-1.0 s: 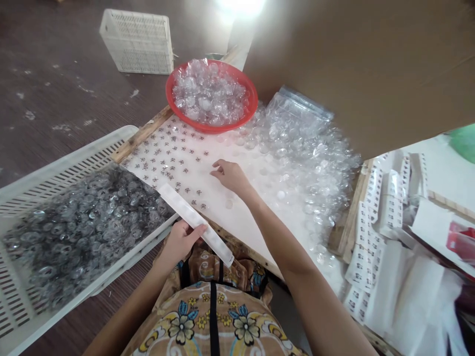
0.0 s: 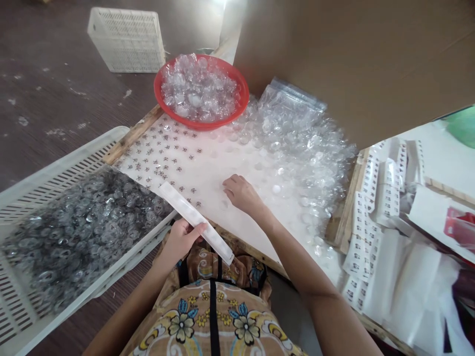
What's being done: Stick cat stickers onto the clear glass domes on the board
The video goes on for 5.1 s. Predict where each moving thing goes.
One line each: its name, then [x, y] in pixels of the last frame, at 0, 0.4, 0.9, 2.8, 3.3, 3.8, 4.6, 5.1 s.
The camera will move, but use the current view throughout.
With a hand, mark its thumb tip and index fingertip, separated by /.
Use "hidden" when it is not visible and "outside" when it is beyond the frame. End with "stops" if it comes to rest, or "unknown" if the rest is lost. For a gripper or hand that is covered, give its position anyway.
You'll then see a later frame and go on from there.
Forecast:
white cat sticker strip: [197, 221] [195, 221] [200, 223] [161, 256] [156, 215] [156, 216] [150, 212] [150, 216]
left hand: [208, 226]/[206, 229] [207, 226]/[205, 229] [211, 228]/[208, 231] [189, 232]/[210, 243] [180, 209]/[184, 205] [174, 210]/[177, 206] [167, 205]/[170, 201] [166, 210]/[171, 207]
right hand: [227, 190]/[222, 188] [228, 181]/[223, 181] [223, 202]/[218, 200] [205, 211]/[207, 215] [209, 209]/[207, 201] [210, 204]/[207, 208] [203, 198]/[199, 203] [201, 172]/[204, 172]

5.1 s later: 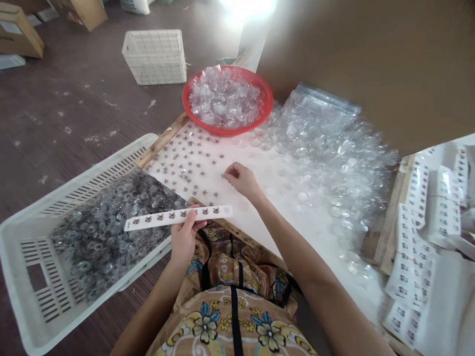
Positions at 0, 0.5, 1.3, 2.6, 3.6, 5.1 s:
white cat sticker strip: [179, 216] [178, 216] [181, 211] [182, 214] [187, 212] [196, 210]
left hand: [195, 210]/[197, 208] [194, 211]/[197, 208] [200, 208]/[202, 204] [202, 210]/[204, 207] [211, 210]/[211, 206] [208, 211]/[213, 203]
right hand: [226, 175]/[229, 176] [221, 176]/[219, 176] [220, 207]/[220, 209] [239, 189]/[240, 190] [223, 210]/[223, 213] [221, 213]/[217, 217]

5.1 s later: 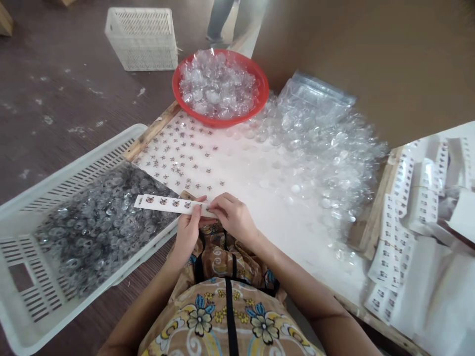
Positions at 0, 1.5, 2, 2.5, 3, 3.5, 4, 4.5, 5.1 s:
white cat sticker strip: [187, 206] [187, 205] [197, 202] [197, 205] [197, 207] [199, 204] [200, 207] [200, 206] [193, 202]
right hand: [213, 208]/[209, 212] [204, 202]/[200, 203] [226, 181]/[225, 182] [247, 160]/[248, 160] [248, 163]/[248, 164] [243, 165]/[244, 162] [241, 170]/[242, 165] [244, 167]/[240, 161] [202, 197]/[201, 198]

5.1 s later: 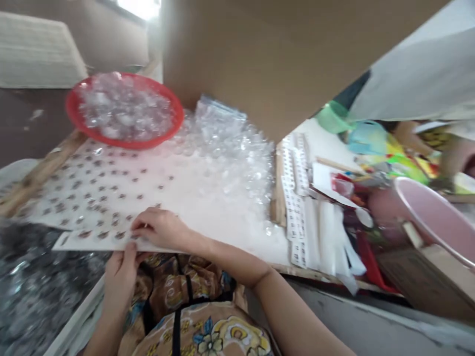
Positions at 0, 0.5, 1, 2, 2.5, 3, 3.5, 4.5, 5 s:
white cat sticker strip: [126, 241] [139, 235] [141, 235] [143, 236] [145, 235] [141, 236] [139, 237] [150, 237] [152, 236]
left hand: [136, 237]/[142, 232] [159, 240]/[155, 233] unknown
right hand: [136, 232]/[135, 233] [138, 235]/[142, 229] [153, 206]/[154, 209] [192, 188]/[194, 188] [189, 186]/[187, 186] [132, 229]/[133, 222] [139, 225]/[141, 230] [171, 202]/[170, 201] [167, 184]/[162, 180]

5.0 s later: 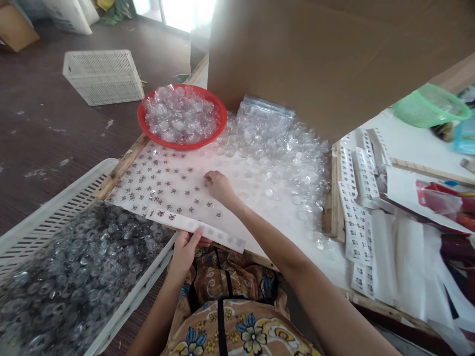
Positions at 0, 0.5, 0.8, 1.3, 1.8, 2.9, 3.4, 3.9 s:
white cat sticker strip: [196, 227] [180, 221] [187, 223] [200, 225] [180, 221] [202, 226] [184, 224] [184, 224]
right hand: [207, 180]/[203, 177] [201, 171]/[197, 170] [205, 176]/[210, 170] [207, 188]/[205, 191] [179, 214]/[178, 215] [207, 182]/[206, 179] [166, 208]/[169, 209] [168, 212]/[170, 210]

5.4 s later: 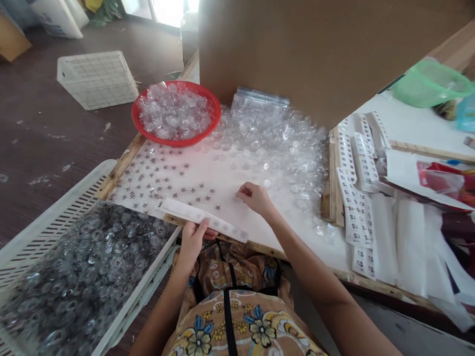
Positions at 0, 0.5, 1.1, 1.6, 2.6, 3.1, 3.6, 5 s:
white cat sticker strip: [203, 219] [204, 220] [183, 227] [137, 239] [187, 224] [197, 223] stops
left hand: [210, 218]/[210, 225] [210, 219]/[210, 226] [189, 226]/[190, 230] [155, 237]/[152, 234] [198, 226]/[192, 226] [206, 223]/[202, 225] stops
right hand: [240, 194]/[241, 196] [229, 198]/[227, 199] [205, 214]/[201, 182] unknown

